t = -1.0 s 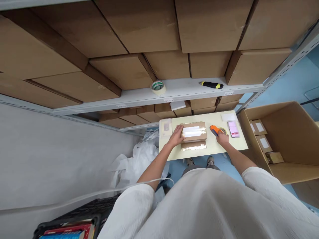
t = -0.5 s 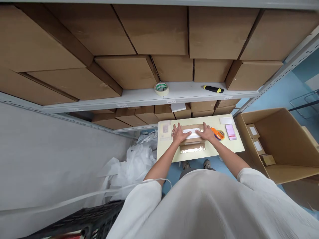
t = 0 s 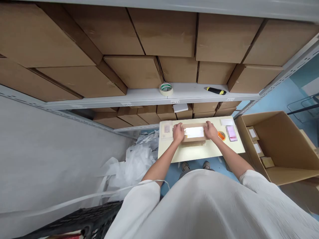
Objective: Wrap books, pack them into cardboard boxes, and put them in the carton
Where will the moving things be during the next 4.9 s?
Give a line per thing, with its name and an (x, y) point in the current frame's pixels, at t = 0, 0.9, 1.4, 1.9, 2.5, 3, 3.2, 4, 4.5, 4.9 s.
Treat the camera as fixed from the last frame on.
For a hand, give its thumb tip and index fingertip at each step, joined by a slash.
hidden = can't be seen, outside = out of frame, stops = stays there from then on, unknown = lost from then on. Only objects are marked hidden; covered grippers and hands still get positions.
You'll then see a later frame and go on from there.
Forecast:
small cardboard box: (194, 133) (194, 131) (193, 125) (193, 127) (192, 128) (193, 130) stops
left hand: (183, 127)/(182, 124) (183, 131)/(178, 125) (174, 123)/(176, 125) (176, 125)/(177, 123) (187, 138)/(186, 123) (186, 139)/(186, 122) (186, 139)/(185, 122) (162, 132)/(158, 131) (164, 133)/(159, 131) (164, 133)/(162, 131)
right hand: (205, 125)/(206, 122) (206, 128)/(206, 127) (212, 122)/(209, 121) (210, 123)/(208, 122) (199, 131)/(198, 130) (202, 137)/(199, 119) stops

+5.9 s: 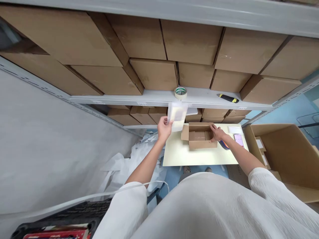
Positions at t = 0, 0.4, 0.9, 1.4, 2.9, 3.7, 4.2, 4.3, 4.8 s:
orange and blue tape dispenser: (224, 144) (224, 144) (224, 144) (224, 144) (224, 144) (225, 141) (228, 135) (228, 133) (207, 131)
book wrapped in white foam: (177, 115) (201, 130) (199, 136) (199, 136) hidden hidden hidden hidden hidden
left hand: (171, 122)/(170, 119) (196, 130)/(197, 128) (190, 127)/(192, 125) (183, 131)/(185, 127) (191, 135)/(191, 129) (199, 141)/(201, 132) (197, 141)/(200, 134) (196, 141)/(199, 135) (195, 141)/(198, 135)
right hand: (209, 143)/(208, 124) (210, 141)/(212, 122) (211, 138)/(214, 123) (222, 128)/(220, 125) (213, 133)/(212, 130) (224, 146)/(224, 145) (232, 137)/(229, 135) (233, 133)/(229, 133) (212, 129)/(209, 129)

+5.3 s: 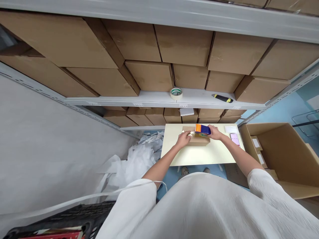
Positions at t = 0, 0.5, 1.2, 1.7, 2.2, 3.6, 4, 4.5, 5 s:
orange and blue tape dispenser: (203, 129) (202, 131) (200, 131) (199, 130) (198, 130) (224, 135) (215, 135) (214, 136) (221, 139)
left hand: (190, 136)/(192, 132) (196, 130)/(191, 126) (177, 130)/(171, 127) (182, 132)/(178, 130) (182, 133)/(182, 130) (188, 138)/(188, 127) stops
right hand: (205, 135)/(207, 131) (206, 134)/(206, 131) (205, 135)/(206, 131) (205, 134)/(206, 130) (202, 134)/(204, 130) (231, 138)/(228, 134) (221, 137)/(218, 132) (217, 140)/(216, 136) (224, 139)/(224, 142)

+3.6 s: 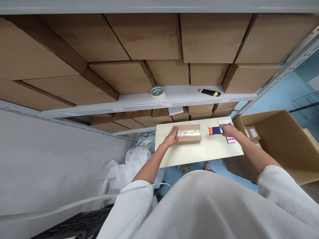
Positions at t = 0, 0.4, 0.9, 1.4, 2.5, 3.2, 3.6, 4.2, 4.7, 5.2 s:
orange and blue tape dispenser: (215, 131) (207, 131) (206, 133) (214, 135) (181, 92) stops
left hand: (179, 138)/(178, 126) (179, 138)/(178, 127) (179, 138)/(179, 126) (179, 138)/(179, 127) (179, 139)/(180, 128) (198, 136)/(202, 129) (216, 133)/(219, 129) (215, 131)/(216, 128) (215, 132)/(216, 130) (221, 124)/(219, 122)
right hand: (224, 133)/(221, 130) (213, 133)/(210, 128) (210, 137)/(209, 133) (217, 135)/(217, 138) (187, 96)/(185, 88) (225, 139)/(223, 136) (233, 132)/(231, 130) (218, 124)/(219, 123) (219, 124)/(219, 123) (223, 121)/(223, 121)

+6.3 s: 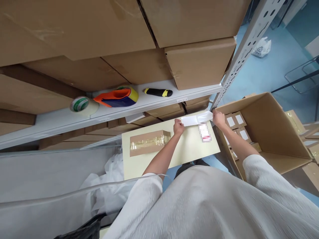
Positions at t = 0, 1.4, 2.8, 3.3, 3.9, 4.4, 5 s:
small cardboard box: (150, 142) (150, 142) (150, 145) (151, 144) (151, 143) (176, 143) (250, 152)
white shipping label: (189, 120) (146, 141) (149, 144) (150, 144) (150, 144) (175, 143) (250, 153)
left hand: (183, 125)/(181, 122) (131, 144)/(131, 140) (137, 152)/(141, 144) (146, 157)/(141, 142) (142, 158)/(135, 144) (165, 156)/(158, 140) (231, 160)/(234, 143)
right hand: (215, 116)/(213, 115) (150, 141)/(150, 139) (154, 145)/(154, 139) (151, 152)/(156, 139) (157, 154)/(163, 139) (184, 155)/(190, 142) (252, 169)/(268, 160)

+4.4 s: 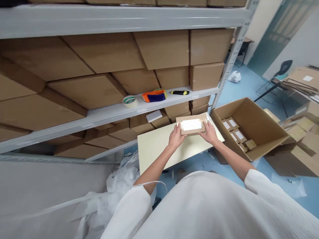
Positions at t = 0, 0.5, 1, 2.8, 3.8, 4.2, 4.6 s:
small cardboard box: (192, 124) (245, 122) (254, 126) (227, 140) (238, 135) hidden hidden
white shipping label: (191, 124) (245, 122) (254, 126) (226, 140) (237, 135) hidden hidden
left hand: (185, 134)/(180, 122) (233, 129)/(232, 117) (241, 127)/(245, 118) (223, 135)/(224, 135) (234, 130)/(235, 128) (215, 135)/(216, 131) (184, 150)/(184, 144)
right hand: (199, 132)/(202, 121) (248, 133)/(256, 124) (260, 135)/(266, 131) unknown

